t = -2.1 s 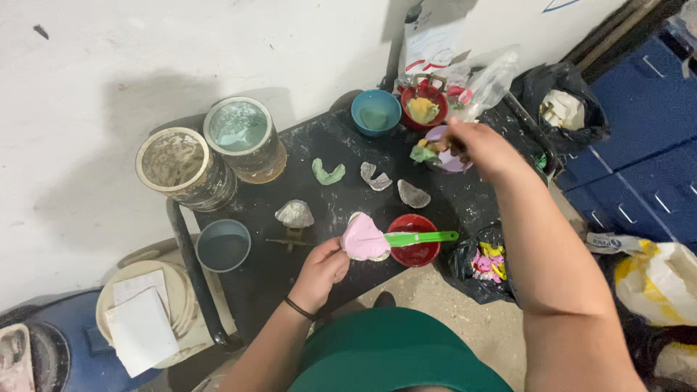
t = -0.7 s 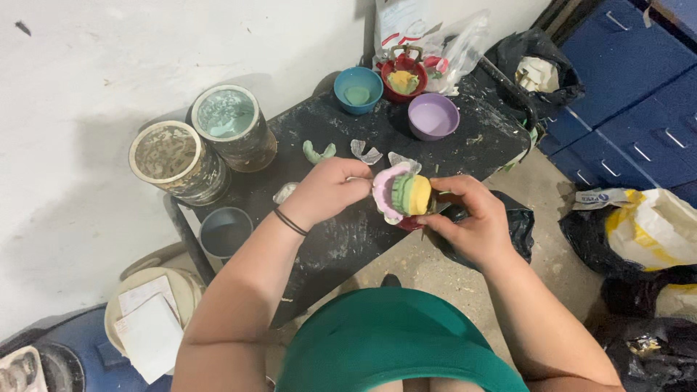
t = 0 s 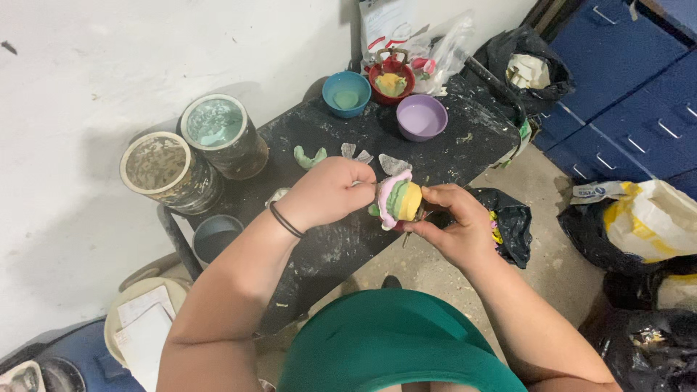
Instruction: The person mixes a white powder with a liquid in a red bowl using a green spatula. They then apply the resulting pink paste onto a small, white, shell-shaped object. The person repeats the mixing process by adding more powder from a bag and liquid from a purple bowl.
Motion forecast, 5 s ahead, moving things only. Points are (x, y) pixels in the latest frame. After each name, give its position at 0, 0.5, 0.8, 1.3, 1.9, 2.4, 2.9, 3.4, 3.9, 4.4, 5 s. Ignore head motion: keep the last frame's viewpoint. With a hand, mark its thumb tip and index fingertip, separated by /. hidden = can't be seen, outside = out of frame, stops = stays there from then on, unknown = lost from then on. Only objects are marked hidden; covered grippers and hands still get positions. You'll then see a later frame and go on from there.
metal impression tray with pink paste: (390, 197) (390, 191) (432, 160) (447, 148) (399, 136) (406, 131) (416, 132) (436, 132) (435, 134) (437, 131) (444, 129)
green and yellow dental model on metal hinge: (406, 201) (405, 198) (441, 176) (455, 169) (401, 160) (406, 156) (415, 154) (434, 154) (436, 156) (438, 155) (444, 151)
left hand: (371, 185)/(375, 196) (378, 179)/(373, 192) (428, 192)/(413, 153) (404, 171)/(402, 170) (387, 163)/(380, 160) (395, 169)/(383, 159) (396, 164)/(389, 159) (397, 163)/(397, 158) (404, 171)/(397, 165) (401, 171)/(398, 162) (393, 165)/(397, 157)
right hand: (406, 223)/(425, 191) (397, 219)/(421, 192) (417, 190)/(456, 162) (408, 183)/(449, 163) (412, 202)/(415, 181) (415, 237)/(494, 157) (435, 228)/(519, 156) (412, 226)/(508, 167) (456, 228)/(553, 153) (461, 231)/(567, 159) (423, 213)/(467, 154)

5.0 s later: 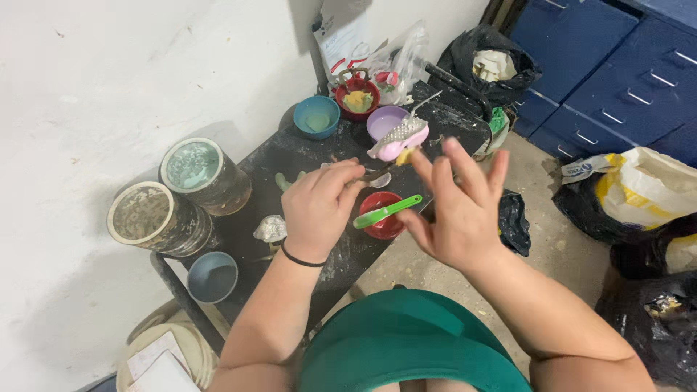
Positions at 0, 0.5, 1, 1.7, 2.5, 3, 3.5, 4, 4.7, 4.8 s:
metal impression tray with pink paste: (400, 137) (412, 142) (409, 146) (385, 148) (393, 148) (313, 167) (310, 206) (317, 202) stops
green and yellow dental model on metal hinge: (404, 157) (416, 163) (407, 169) (390, 170) (396, 171) (324, 184) (312, 223) (317, 218) stops
left hand: (360, 178)/(361, 170) (357, 180)/(367, 178) (363, 184)/(367, 179) (368, 190)/(358, 183) (378, 192)/(366, 185) (297, 203)/(292, 204) (317, 233)/(316, 237) (323, 230)/(324, 230) (395, 255)/(392, 191) (405, 239)/(395, 186)
right hand: (392, 219)/(421, 157) (387, 225)/(382, 180) (402, 223)/(410, 179) (481, 226)/(508, 154) (497, 231)/(498, 145) (417, 218)/(431, 168) (405, 239)/(402, 215) (407, 235)/(407, 219) (410, 250)/(404, 244) (409, 257)/(409, 256)

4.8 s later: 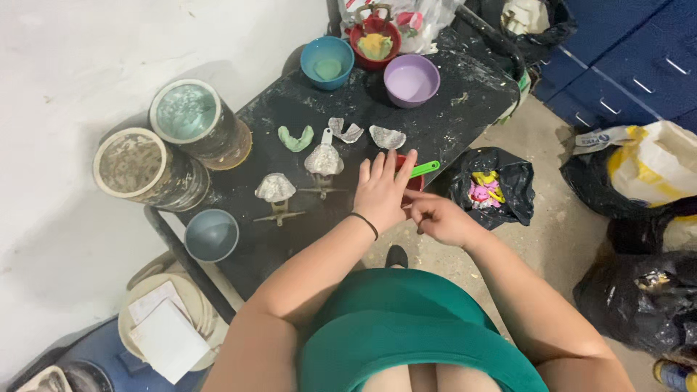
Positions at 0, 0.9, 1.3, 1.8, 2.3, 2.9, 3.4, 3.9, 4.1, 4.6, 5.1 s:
green spatula: (417, 171) (417, 171) (405, 178) (430, 192) (429, 205) (418, 196) (443, 205) (424, 189) (422, 187) (467, 202) (432, 190)
left hand: (416, 208)/(412, 151) (410, 205)/(412, 149) (405, 206)/(367, 131) (406, 220)/(389, 147) (411, 203)/(410, 147) (419, 209)/(411, 145) (415, 201)/(415, 145) (417, 214)/(408, 146) (415, 201)/(411, 146) (419, 210)/(410, 147) (417, 198)/(399, 147)
right hand: (419, 228)/(419, 227) (439, 240)/(431, 238) (427, 182)/(413, 162) (435, 210)/(434, 196) (450, 227)/(439, 212) (419, 196)/(421, 208) (459, 214)/(464, 230) (442, 203)/(432, 190) (440, 207)/(427, 192) (477, 234)/(475, 219) (439, 214)/(445, 215)

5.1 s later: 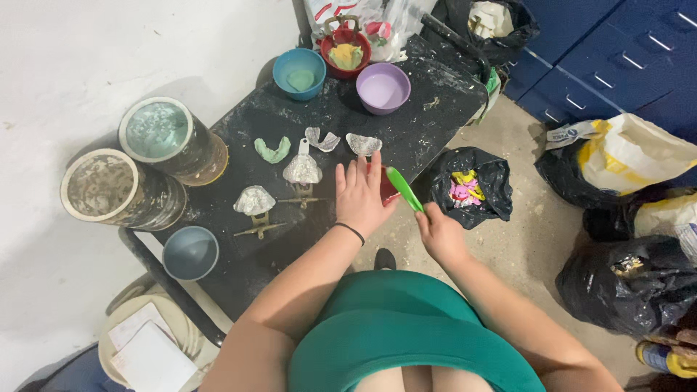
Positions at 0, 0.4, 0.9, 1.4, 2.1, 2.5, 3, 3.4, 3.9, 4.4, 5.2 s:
red mixing bowl: (380, 186) (380, 186) (380, 186) (380, 186) (369, 179) (379, 187) (392, 188) (379, 182) (396, 188) (397, 178) (393, 165)
green spatula: (407, 193) (428, 206) (401, 185) (442, 191) (417, 163) (400, 174) (393, 179) (389, 200) (396, 187) (398, 190) (424, 164)
left hand: (396, 201)/(374, 152) (400, 216)/(377, 153) (394, 202)/(373, 149) (405, 217)/(374, 153) (353, 184)/(345, 170) (356, 161)/(375, 153) (383, 165)/(391, 157) (370, 169)/(372, 152) (371, 164)/(391, 150) (382, 159)/(391, 145) (392, 171)/(388, 135)
right hand: (418, 215)/(424, 216) (442, 230)/(440, 212) (427, 207)/(412, 189) (448, 221)/(452, 194) (414, 179)/(396, 186) (410, 190)/(408, 176) (409, 176)/(403, 174) (422, 219)/(413, 207) (422, 208)/(413, 196) (424, 210)/(417, 201) (441, 184)/(435, 160)

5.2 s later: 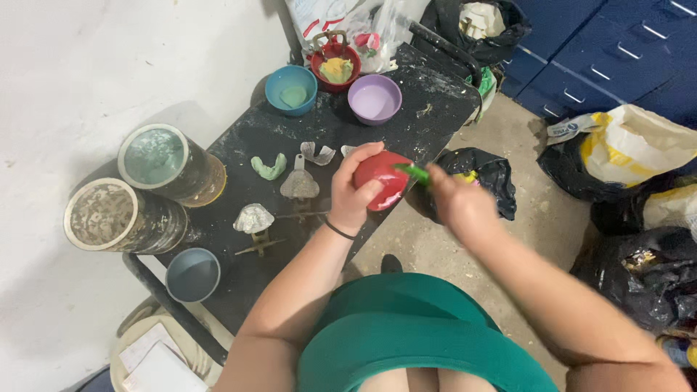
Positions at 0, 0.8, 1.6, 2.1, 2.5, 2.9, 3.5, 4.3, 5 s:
red mixing bowl: (382, 181) (388, 187) (376, 178) (377, 179) (395, 168) (413, 200) (381, 189) (352, 201) (354, 201)
green spatula: (417, 174) (432, 166) (442, 195) (391, 209) (460, 182) (532, 147) (421, 184) (373, 154) (395, 172)
left hand: (385, 184)/(379, 148) (383, 164)/(390, 152) (360, 153)/(368, 149) (380, 175)/(372, 144) (377, 159)/(376, 140) (394, 180)/(399, 174) (359, 185)/(361, 172) (350, 221)/(326, 204) (324, 207)/(317, 187)
right hand: (435, 193)/(428, 169) (459, 171)/(452, 159) (466, 199)/(449, 192) (400, 231)/(401, 220) (476, 211)/(470, 225) (545, 163)/(547, 156) (424, 200)/(412, 199) (374, 163)/(367, 164) (405, 169)/(409, 168)

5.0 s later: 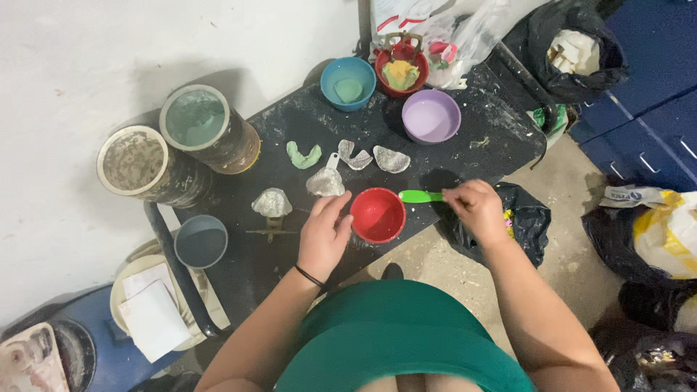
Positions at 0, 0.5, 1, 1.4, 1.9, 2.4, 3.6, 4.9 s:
white and red powder bag: (400, 17) (400, 17) (400, 17) outside outside (453, 98) (439, 199) (444, 194)
left hand: (347, 215)/(347, 192) (376, 203)/(362, 202) (382, 126)/(381, 114) outside outside (382, 67)/(378, 74) (373, 202)/(363, 197) (377, 202)/(364, 197)
right hand: (442, 197)/(446, 197) (482, 223)/(495, 239) (497, 255)/(514, 237) (510, 271)/(523, 259) (510, 268)/(514, 254) (427, 229)/(422, 200) (472, 233)/(489, 210) (481, 230)/(494, 209)

